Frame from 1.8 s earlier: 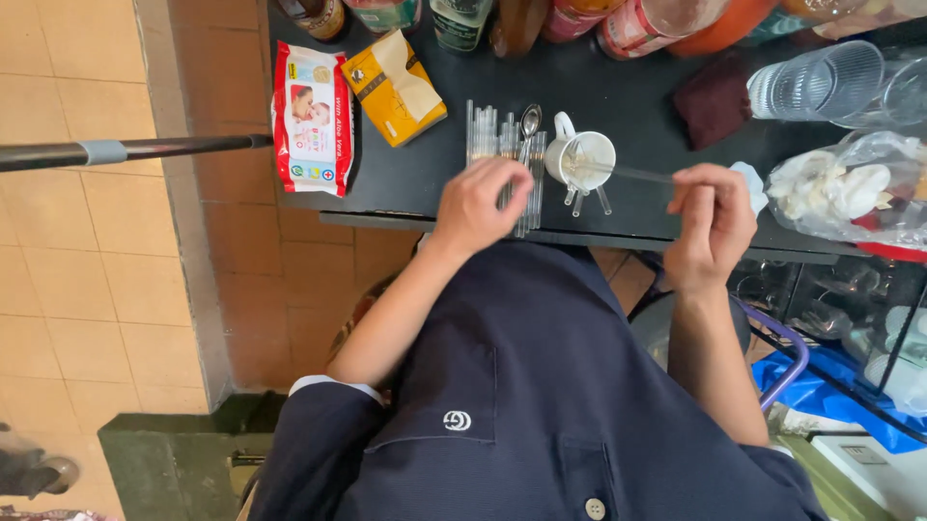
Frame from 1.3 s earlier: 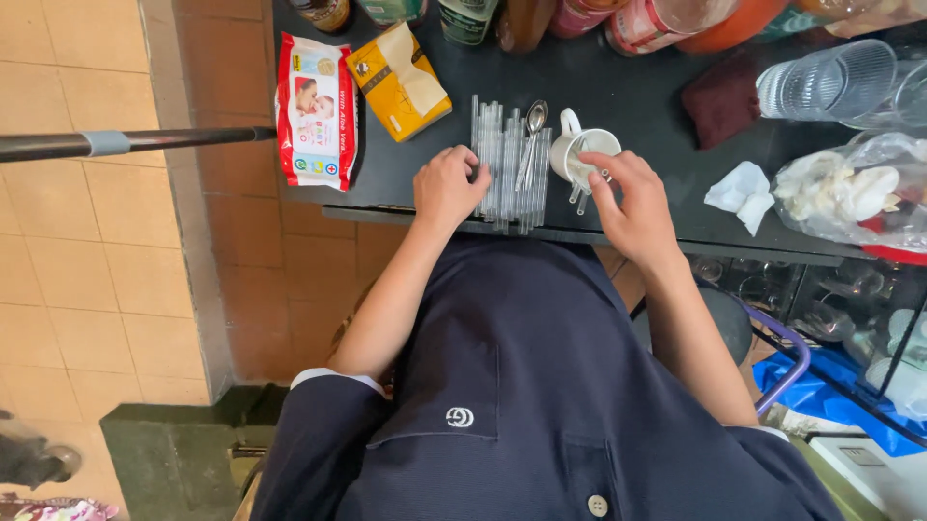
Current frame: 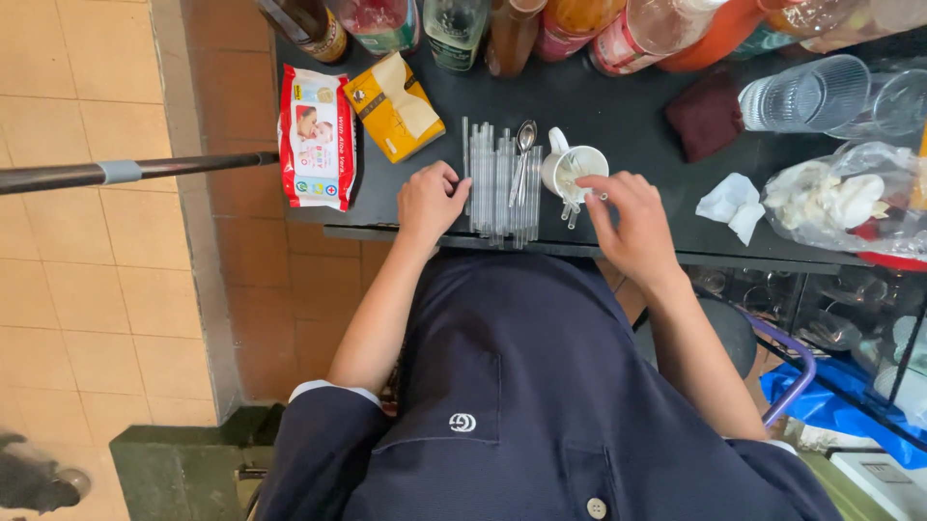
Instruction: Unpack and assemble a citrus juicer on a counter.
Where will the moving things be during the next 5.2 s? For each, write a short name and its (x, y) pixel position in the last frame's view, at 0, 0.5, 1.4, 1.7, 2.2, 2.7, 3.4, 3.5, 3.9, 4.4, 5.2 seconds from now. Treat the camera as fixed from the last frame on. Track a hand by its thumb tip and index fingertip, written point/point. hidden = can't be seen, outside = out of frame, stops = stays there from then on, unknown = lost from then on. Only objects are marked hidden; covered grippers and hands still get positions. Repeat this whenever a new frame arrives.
clear straw: (465, 164) (468, 167) (628, 172) (580, 182) hidden hidden hidden hidden hidden hidden hidden
clear straw: hidden hidden hidden hidden (466, 166) (490, 169) (604, 169) (592, 182) hidden hidden hidden
clear straw: hidden hidden hidden hidden (474, 172) (496, 163) (524, 167) (526, 173) (558, 185) (625, 173) (579, 186)
left hand: (468, 183)/(453, 187) (466, 182)/(456, 182) (510, 177)/(503, 176) (482, 180)/(466, 185) (472, 181)/(463, 183) (499, 181)/(496, 171) (517, 184)/(514, 170) (518, 189)/(515, 176) (544, 200)/(543, 187) (505, 171)/(495, 169) (481, 178)/(470, 178)
right hand: (588, 200)/(581, 186) (581, 219)/(567, 188) (676, 181)/(661, 179) (591, 192)/(579, 180) (583, 207)/(571, 182) (602, 200)/(600, 177) (629, 171)/(619, 160) (611, 178)/(600, 166) (593, 202)/(581, 182) (677, 170)/(661, 169) (593, 189)/(581, 175)

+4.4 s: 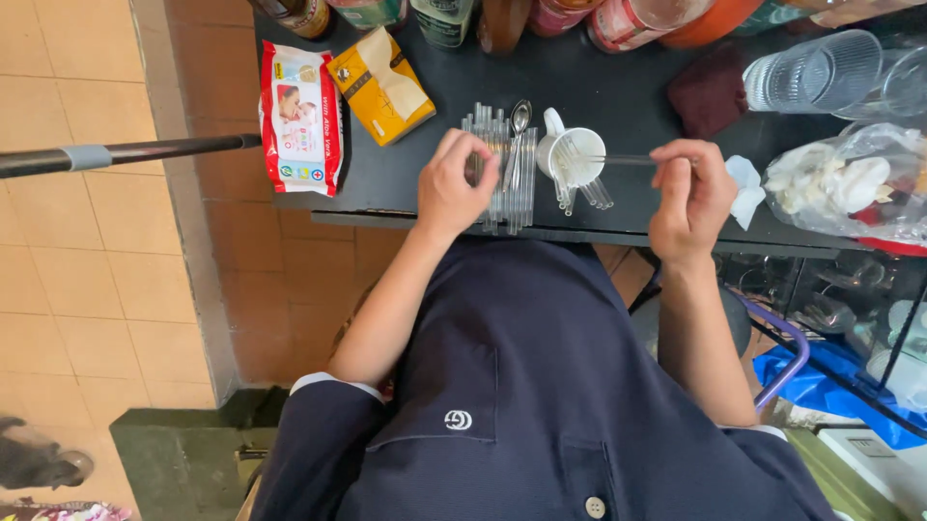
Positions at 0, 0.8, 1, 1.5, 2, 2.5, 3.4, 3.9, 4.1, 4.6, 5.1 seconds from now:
clear straw: (623, 159) (576, 174) hidden hidden hidden hidden hidden hidden hidden hidden hidden
clear straw: hidden (474, 155) (465, 153) (584, 196) (581, 181) hidden hidden hidden hidden hidden hidden
clear straw: hidden hidden hidden hidden (472, 160) (504, 163) (570, 175) hidden hidden hidden hidden
clear straw: hidden hidden hidden hidden hidden hidden (478, 156) (477, 159) (472, 156) (594, 203) (579, 172)
left hand: (499, 159)/(489, 157) (476, 166)/(465, 166) (469, 158)/(461, 157) (562, 221)/(570, 188) (473, 172)/(460, 171) (497, 178)/(490, 170) (483, 168)/(467, 167) (477, 169)/(467, 169) (473, 165)/(468, 164) (575, 211)/(573, 195) (484, 169)/(467, 176)
right hand: (677, 155)/(660, 154) (590, 177)/(577, 162) (624, 167)/(619, 146) (651, 185)/(641, 186) (583, 200)/(575, 184) (599, 198)/(601, 165) (577, 179)/(568, 164) (594, 177)/(585, 160) (603, 174)/(593, 155) (659, 194)/(642, 194) (586, 183)/(577, 165)

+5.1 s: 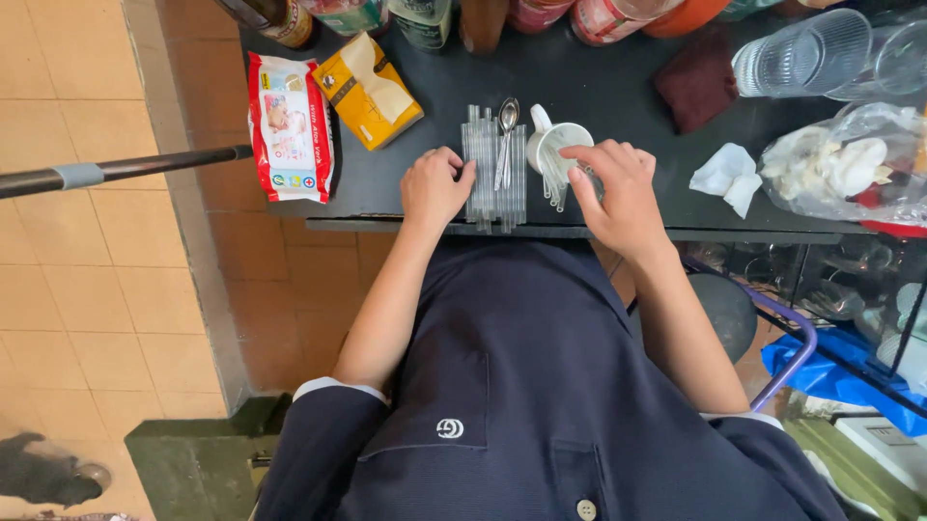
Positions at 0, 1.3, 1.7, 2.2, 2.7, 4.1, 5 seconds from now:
clear straw: (465, 168) (614, 149) (577, 164) hidden hidden hidden hidden
clear straw: hidden hidden (471, 163) (468, 168) (465, 154) (577, 160) hidden
clear straw: hidden hidden hidden hidden (483, 142) (480, 132) (616, 157)
left hand: (472, 163)/(456, 170) (475, 151)/(460, 152) (482, 156)/(467, 162) (470, 160)/(459, 159) (456, 142)/(453, 141) (481, 161)/(470, 164) (488, 164)/(473, 160)
right hand: (573, 175)/(563, 156) (652, 151)/(651, 148) (589, 170)/(580, 156) (574, 197)/(563, 172) (619, 178)/(623, 143) (581, 182)/(575, 155) (661, 155)/(657, 158)

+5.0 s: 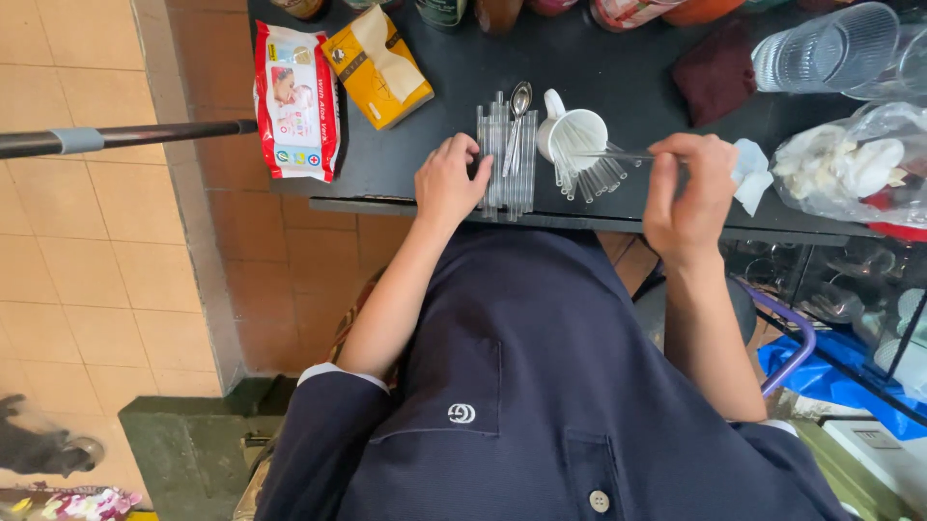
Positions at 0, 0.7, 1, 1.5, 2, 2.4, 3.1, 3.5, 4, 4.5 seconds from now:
clear straw: (481, 156) (473, 158) (504, 162) (662, 178) (593, 163) hidden hidden hidden hidden hidden
clear straw: hidden hidden hidden hidden (490, 165) (493, 148) (636, 165) (586, 155) hidden hidden
pair of clear straws: hidden hidden hidden hidden hidden hidden hidden (489, 156) (470, 138) (485, 154)
left hand: (490, 158)/(475, 154) (473, 162)/(463, 164) (523, 166)/(514, 162) (533, 157)/(529, 162) (493, 149)/(481, 148) (496, 146)/(483, 144) (505, 161)/(500, 149) (495, 151)/(475, 144) (476, 138)/(471, 138) (485, 143)/(498, 137)
right hand: (665, 154)/(661, 157) (588, 181)/(586, 151) (622, 192)/(654, 143) (723, 189)/(709, 177) (591, 189)/(586, 163) (620, 189)/(622, 165) (669, 164)/(667, 160) (606, 164)/(602, 150) (617, 170)/(615, 143) (602, 205)/(600, 185)

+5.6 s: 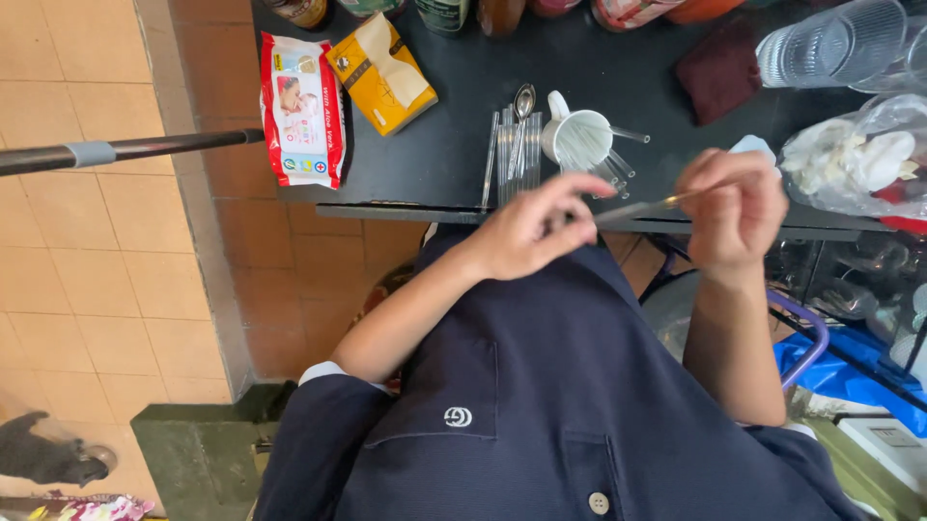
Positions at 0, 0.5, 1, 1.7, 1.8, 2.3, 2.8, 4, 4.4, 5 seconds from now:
large metal spoon: (521, 124) (521, 124) (521, 124) (521, 124) (521, 124) (521, 124) (521, 124) (521, 124) (468, 109) (464, 111)
pair of clear straws: (637, 208) (586, 145) hidden hidden hidden hidden hidden hidden hidden hidden
pair of clear straws: hidden (492, 154) (489, 156) (487, 147) (484, 146) (531, 232) (606, 263) (585, 144) hidden hidden
left hand: (595, 248)/(612, 221) (484, 147)/(485, 134) (490, 150)/(475, 141) (484, 153)/(475, 151) (482, 149)/(474, 147) (524, 194)/(534, 182) (596, 282)/(609, 276) (500, 147)/(490, 147) (474, 140)/(466, 147) (499, 152)/(486, 154)
right hand: (721, 190)/(705, 178) (602, 152)/(589, 139) (613, 164)/(586, 134) (624, 182)/(615, 154) (624, 182)/(616, 154) (599, 220)/(599, 168) (649, 215)/(634, 213) (597, 160)/(589, 129) (618, 167)/(613, 134) (653, 167)/(657, 137)

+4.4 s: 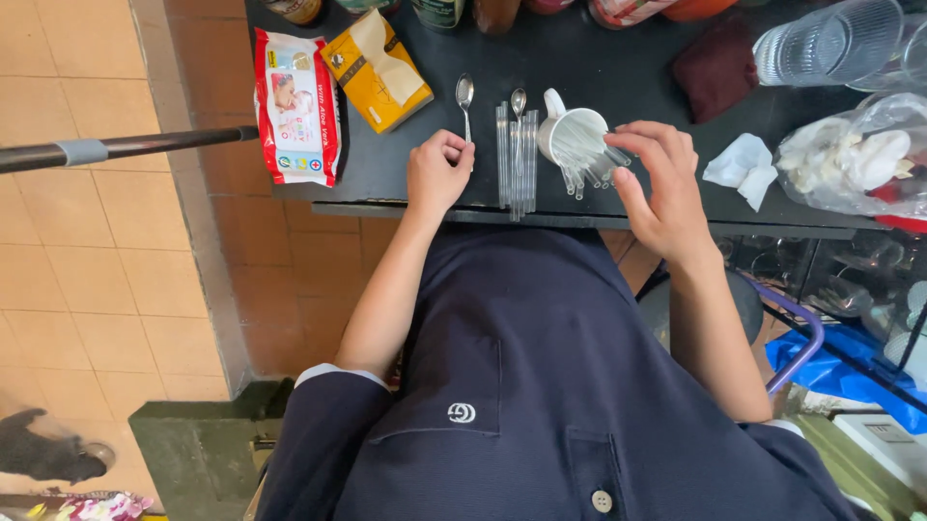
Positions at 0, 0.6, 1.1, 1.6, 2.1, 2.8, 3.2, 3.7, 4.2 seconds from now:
small bunch of clear straws: (503, 153) (497, 144) (531, 198) (598, 269) (643, 152) (580, 152) hidden hidden hidden
pair of clear straws: hidden hidden hidden (511, 176) (511, 176) (503, 170) (498, 163) (494, 155) (532, 192)
left hand: (472, 145)/(464, 152) (497, 157)/(483, 159) (530, 207)/(529, 198) (592, 285)/(608, 272) (516, 161)/(504, 167) (514, 182)/(491, 179) (504, 174)/(488, 176) (490, 174)/(477, 177) (530, 206)/(530, 202)
right hand: (615, 175)/(610, 142) (649, 175)/(653, 145) (631, 193)/(620, 172) (607, 221)/(584, 205) (684, 151)/(676, 154) (592, 151)/(576, 136) (614, 142)/(602, 117) (647, 170)/(640, 147) (642, 190)/(631, 161)

